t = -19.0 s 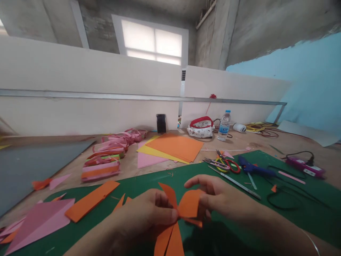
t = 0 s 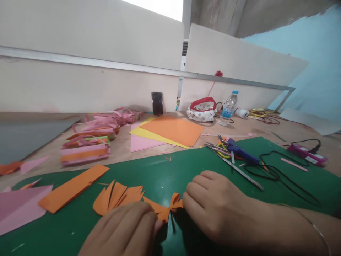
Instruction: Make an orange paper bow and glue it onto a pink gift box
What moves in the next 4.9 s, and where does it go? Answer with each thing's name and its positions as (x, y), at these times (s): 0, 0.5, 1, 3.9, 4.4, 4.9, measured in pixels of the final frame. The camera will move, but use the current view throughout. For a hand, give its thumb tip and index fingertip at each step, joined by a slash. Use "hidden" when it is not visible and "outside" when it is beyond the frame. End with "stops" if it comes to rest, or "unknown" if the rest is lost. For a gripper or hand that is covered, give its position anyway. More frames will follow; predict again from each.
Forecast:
orange paper bow piece: (168, 209) (166, 209) (173, 197) outside hidden hidden
right hand: (191, 203)/(196, 215) (186, 190)/(192, 202) (193, 183)/(197, 193) outside unknown

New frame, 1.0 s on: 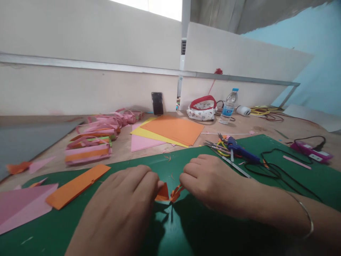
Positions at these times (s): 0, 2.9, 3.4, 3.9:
orange paper bow piece: (169, 195) outside hidden hidden
right hand: (190, 182)/(194, 191) outside unknown

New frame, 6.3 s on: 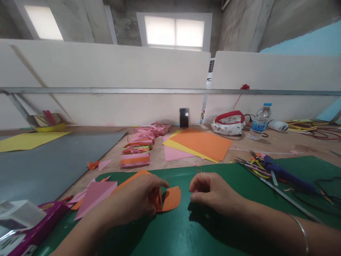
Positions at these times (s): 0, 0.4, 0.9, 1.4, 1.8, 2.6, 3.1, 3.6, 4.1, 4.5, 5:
orange paper bow piece: (166, 199) (173, 199) (172, 179) (187, 183) (190, 188) (188, 190) (187, 189) (194, 183) (191, 184) (190, 186) (188, 188)
left hand: (150, 211)/(169, 192) (170, 207)/(171, 203) (184, 179)/(180, 187) (197, 199)/(197, 191) (197, 204)/(196, 194) (188, 186)/(184, 192) (187, 181)/(182, 176) (188, 188)/(195, 181) (186, 184)/(184, 169) (189, 182)/(181, 164) (187, 179)/(179, 166)
right hand: (191, 196)/(192, 195) (187, 203)/(184, 174) (188, 175)/(190, 188) (193, 181)/(187, 175) (194, 181)/(192, 175) (197, 180)/(196, 178) (192, 177)/(195, 183) (191, 176)/(190, 185) (193, 183)/(192, 183) (194, 193)/(190, 183) (195, 194)/(191, 191)

